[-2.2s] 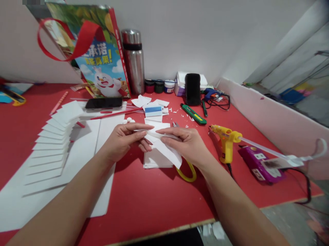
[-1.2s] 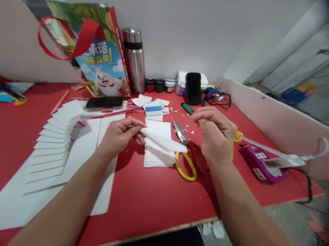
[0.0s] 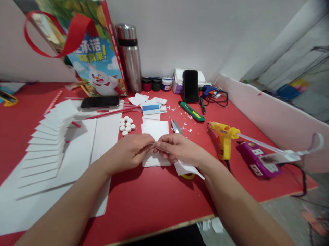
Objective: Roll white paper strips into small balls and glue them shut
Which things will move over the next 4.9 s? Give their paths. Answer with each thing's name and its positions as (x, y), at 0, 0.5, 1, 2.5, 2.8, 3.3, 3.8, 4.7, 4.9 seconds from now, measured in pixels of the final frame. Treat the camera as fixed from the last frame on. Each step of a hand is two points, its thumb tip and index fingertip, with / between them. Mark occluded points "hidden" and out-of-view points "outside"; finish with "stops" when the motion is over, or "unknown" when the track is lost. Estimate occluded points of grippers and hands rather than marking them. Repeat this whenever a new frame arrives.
white tissue paper strip: (183, 167) (179, 164) (182, 170) (153, 141) (155, 143) (179, 170) (151, 140) (176, 172) (174, 171)
left hand: (150, 146)/(149, 153) (152, 145)/(155, 147) (155, 143)/(147, 152) (151, 138)/(149, 146) (154, 138)/(151, 144) (154, 137)/(155, 144) (154, 139)/(152, 152) (150, 142)/(150, 145) (147, 143)/(152, 144)
right hand: (154, 144)/(157, 153) (159, 140)/(162, 147) (158, 143)/(159, 149) (155, 141)/(157, 147) (158, 139)/(159, 148) (161, 139)/(162, 149) (158, 141)/(159, 149) (158, 139)/(162, 150) (158, 138)/(163, 149)

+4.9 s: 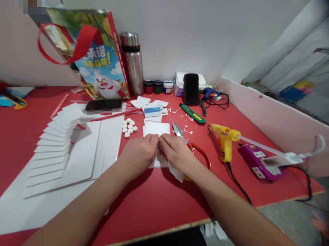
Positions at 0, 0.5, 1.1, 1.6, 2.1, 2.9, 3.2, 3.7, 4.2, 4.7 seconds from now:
white tissue paper strip: (175, 172) (178, 169) (160, 135) (158, 135) (159, 135) (158, 135) (170, 155) (157, 135) (160, 138) (172, 152)
left hand: (149, 145)/(154, 145) (154, 144)/(163, 132) (158, 140)/(165, 137) (156, 138)/(164, 133) (157, 138)/(166, 133) (156, 137)/(161, 139) (156, 136)/(160, 136) (155, 135)/(160, 137) (158, 138)/(165, 133) (157, 135)/(160, 134)
right hand: (159, 140)/(164, 151) (162, 136)/(164, 148) (161, 136)/(163, 147) (159, 136)/(162, 148) (160, 138)/(162, 147) (159, 137)/(166, 148) (163, 127)/(159, 135) (157, 134)/(161, 141) (162, 135)/(160, 141) (164, 129)/(160, 139)

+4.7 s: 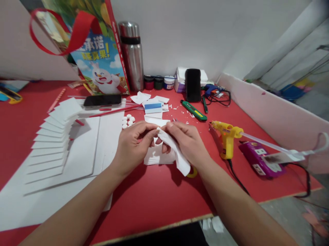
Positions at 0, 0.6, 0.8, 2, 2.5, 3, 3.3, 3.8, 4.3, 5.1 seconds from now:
white tissue paper strip: (173, 148) (165, 134) (162, 131) (160, 129) (162, 130) (159, 129) (160, 131) (175, 146) (160, 130) (159, 131)
right hand: (166, 125)/(161, 135) (160, 132)/(161, 138) (161, 133)/(161, 138) (161, 131)/(161, 141) (163, 132)/(161, 142) (160, 131)/(161, 142) (160, 132)/(160, 141) (160, 130)/(164, 140) (161, 132)/(164, 144) (161, 134)/(162, 144)

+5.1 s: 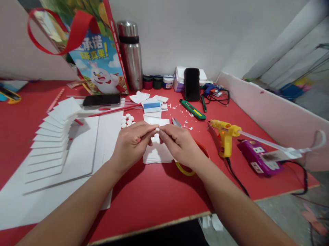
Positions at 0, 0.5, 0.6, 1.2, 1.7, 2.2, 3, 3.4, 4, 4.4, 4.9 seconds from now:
white tissue paper strip: (158, 130) (160, 130) (160, 130) (159, 131) (159, 128) (160, 130) (160, 127) (162, 128) (166, 137) (166, 138) (159, 129)
left hand: (157, 133)/(163, 130) (157, 130)/(156, 129) (157, 131)/(156, 130) (159, 132)/(156, 134) (155, 133)/(159, 133) (158, 132)/(163, 130) (156, 133)/(166, 124) (159, 133)/(166, 128) (159, 130)/(161, 130) stops
right hand: (159, 132)/(161, 143) (160, 131)/(160, 137) (160, 132)/(161, 138) (162, 132)/(161, 140) (161, 132)/(159, 138) (161, 133)/(160, 139) (162, 130)/(160, 137) (164, 129)/(161, 136) (158, 130)/(160, 139) (161, 126)/(158, 127) (160, 130)/(163, 140)

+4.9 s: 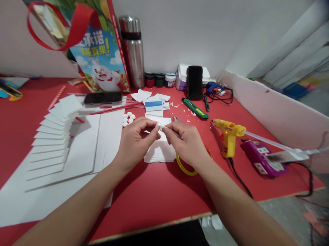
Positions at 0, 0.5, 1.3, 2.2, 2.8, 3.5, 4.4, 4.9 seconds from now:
white tissue paper strip: (161, 128) (164, 124) (169, 134) (160, 125) (161, 129) (159, 128) (158, 125) (158, 124)
left hand: (161, 128)/(161, 128) (160, 131)/(168, 125) (157, 127)/(163, 126) (159, 128)/(164, 125) (162, 131)/(166, 128) (161, 129)/(165, 129) (158, 127)/(161, 125) (159, 126)/(158, 125)
right hand: (162, 129)/(165, 139) (165, 127)/(163, 134) (170, 116)/(161, 134) (163, 128)/(161, 134) (164, 131)/(163, 138) (163, 131)/(161, 136) (160, 127)/(153, 128) (163, 129)/(161, 134)

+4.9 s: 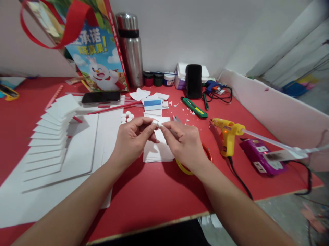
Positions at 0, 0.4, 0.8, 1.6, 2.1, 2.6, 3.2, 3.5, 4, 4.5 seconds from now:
white tissue paper strip: (157, 124) (158, 126) (164, 132) (156, 127) (158, 128) (160, 127) (159, 125) (160, 124) (160, 128) (159, 125)
left hand: (158, 125)/(157, 124) (158, 129)/(158, 126) (156, 128)/(157, 127) (159, 129)/(159, 129) (159, 129)/(160, 127) (159, 131)/(162, 131) (159, 128)/(162, 126) (160, 129)/(163, 125) (159, 131)/(165, 127) (159, 128)/(161, 127)
right hand: (162, 129)/(160, 134) (161, 129)/(160, 127) (166, 119)/(164, 125) (159, 129)/(160, 138) (161, 131)/(161, 141) (162, 129)/(162, 139) stops

